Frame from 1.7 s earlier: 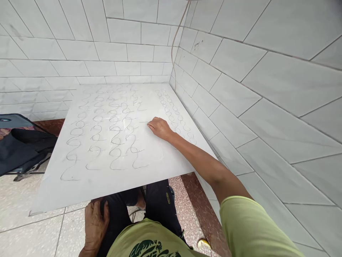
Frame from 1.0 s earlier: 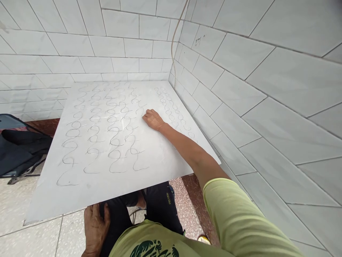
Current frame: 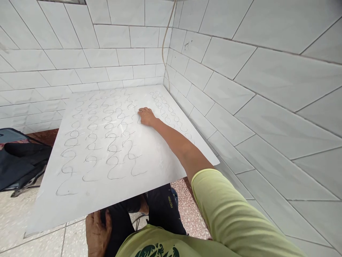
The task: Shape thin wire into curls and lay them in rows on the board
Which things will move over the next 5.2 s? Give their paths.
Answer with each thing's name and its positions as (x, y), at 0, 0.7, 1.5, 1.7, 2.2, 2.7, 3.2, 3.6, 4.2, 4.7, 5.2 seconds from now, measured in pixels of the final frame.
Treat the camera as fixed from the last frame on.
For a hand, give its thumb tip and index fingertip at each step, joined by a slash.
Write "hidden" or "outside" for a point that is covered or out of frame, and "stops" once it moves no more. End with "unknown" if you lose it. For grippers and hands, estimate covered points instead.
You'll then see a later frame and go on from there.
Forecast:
thin wire curl: (139, 120) (137, 121) (147, 124) (141, 127) (138, 126) (137, 123) (138, 121) (146, 128) (160, 138) (155, 159) (163, 176)
right hand: (142, 119)/(137, 114) (140, 120)/(136, 115) (154, 127)/(148, 123) (145, 130)/(140, 124) (141, 128)/(137, 123) (139, 125)/(136, 119) (139, 122)/(135, 119) (158, 115)/(156, 110) (161, 142)/(159, 138) (158, 173)/(152, 165) (165, 192)/(158, 183)

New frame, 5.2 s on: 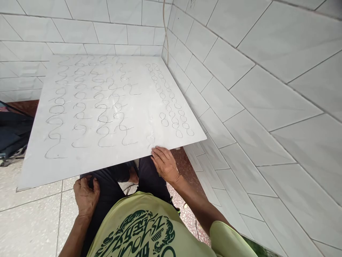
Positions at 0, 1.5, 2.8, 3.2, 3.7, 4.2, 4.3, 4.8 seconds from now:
thin wire curl: (151, 146) (130, 163) (133, 177) (128, 170) (128, 167) (129, 172) (129, 172) (127, 174)
left hand: (96, 179)/(91, 177) (130, 167)/(130, 163) (135, 176)/(133, 180) (131, 171)/(131, 170) (130, 173)/(130, 173) (129, 179)/(128, 177) (129, 178)/(128, 176) (128, 182)/(128, 177)
right hand: (152, 160)/(147, 152) (136, 166)/(132, 165) (131, 166)/(132, 166) (132, 171)/(133, 172) (134, 165)/(136, 171) (136, 163)/(139, 168) (136, 163)/(139, 169) (138, 170)/(138, 174)

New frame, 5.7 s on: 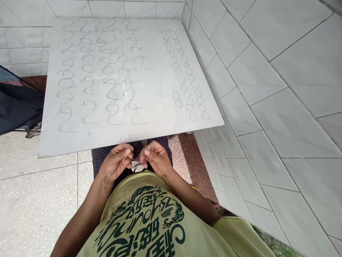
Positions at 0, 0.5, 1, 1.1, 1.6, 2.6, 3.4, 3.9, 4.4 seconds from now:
thin wire curl: (131, 151) (133, 151) (135, 153) (134, 153) (133, 151) (138, 149) (138, 146) (137, 148) (137, 150)
left hand: (132, 151)/(133, 149) (134, 152)/(134, 150) (136, 158)/(136, 155) (136, 157)/(135, 154) (136, 152)/(135, 150) (143, 158)/(144, 160) (133, 146)/(134, 144) (133, 149)/(135, 146) (129, 151)/(132, 146)
right hand: (146, 152)/(148, 153) (149, 146)/(148, 155) (147, 148)/(149, 156) (149, 147)/(147, 156) (139, 158)/(141, 160) (145, 144)/(142, 145) (139, 155)/(137, 156) (133, 164)/(136, 164) (140, 165)/(139, 166)

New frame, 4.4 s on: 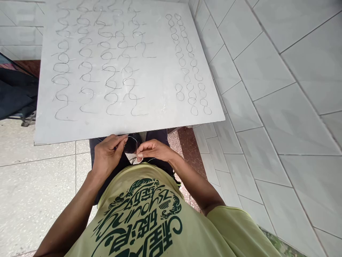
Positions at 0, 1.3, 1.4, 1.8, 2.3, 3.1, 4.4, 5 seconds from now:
thin wire curl: (135, 141) (139, 136) (139, 136) (141, 134) (138, 136) (150, 86) (148, 62) (148, 62)
left hand: (127, 142)/(131, 137) (133, 129)/(132, 129) (133, 128)/(132, 128) (137, 134)/(138, 131) (139, 143)/(140, 139) (131, 144)/(136, 144) (128, 153)/(129, 154) (134, 155)/(134, 155)
right hand: (139, 156)/(138, 157) (145, 144)/(143, 148) (148, 141)/(144, 148) (149, 137)/(149, 146) (145, 140)/(144, 149) (156, 76)/(158, 90) (175, 55)/(174, 64) (163, 113)/(168, 101)

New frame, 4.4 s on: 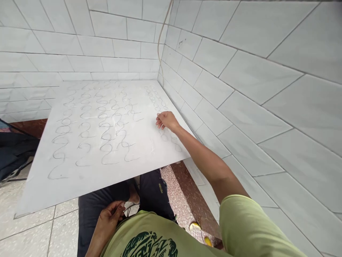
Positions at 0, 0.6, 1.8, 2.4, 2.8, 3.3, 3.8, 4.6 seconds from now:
thin looped wire piece: (163, 135) (163, 135) (161, 156) (154, 182) (152, 181) (149, 175) (146, 181) (141, 183)
left hand: (125, 205)/(126, 205) (132, 206)/(131, 205) (136, 204)/(135, 203) (147, 185)/(146, 175) (149, 187)/(145, 177) (146, 186)/(148, 186) (145, 184)/(145, 182) (141, 186)/(140, 184)
right hand: (156, 114)/(157, 120) (155, 156)/(158, 145) (168, 169)/(162, 168) (159, 170)/(159, 172) (153, 169)/(154, 171) (152, 165)/(153, 168) (146, 177)/(149, 183) (143, 182)/(147, 184)

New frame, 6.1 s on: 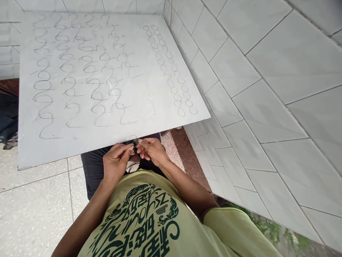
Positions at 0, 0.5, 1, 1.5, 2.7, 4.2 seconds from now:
thin looped wire piece: (133, 143) (130, 142) (129, 140) (130, 142) (129, 141) (133, 154)
left hand: (132, 150)/(135, 146) (130, 145)/(129, 143) (132, 147)/(131, 146) (132, 149)/(133, 151) (130, 146)/(133, 145) (119, 135)/(131, 135)
right hand: (137, 138)/(138, 147) (143, 142)/(138, 146) (142, 154)/(137, 149) (139, 155)/(134, 154) (145, 147)/(140, 149) (145, 148)/(141, 152)

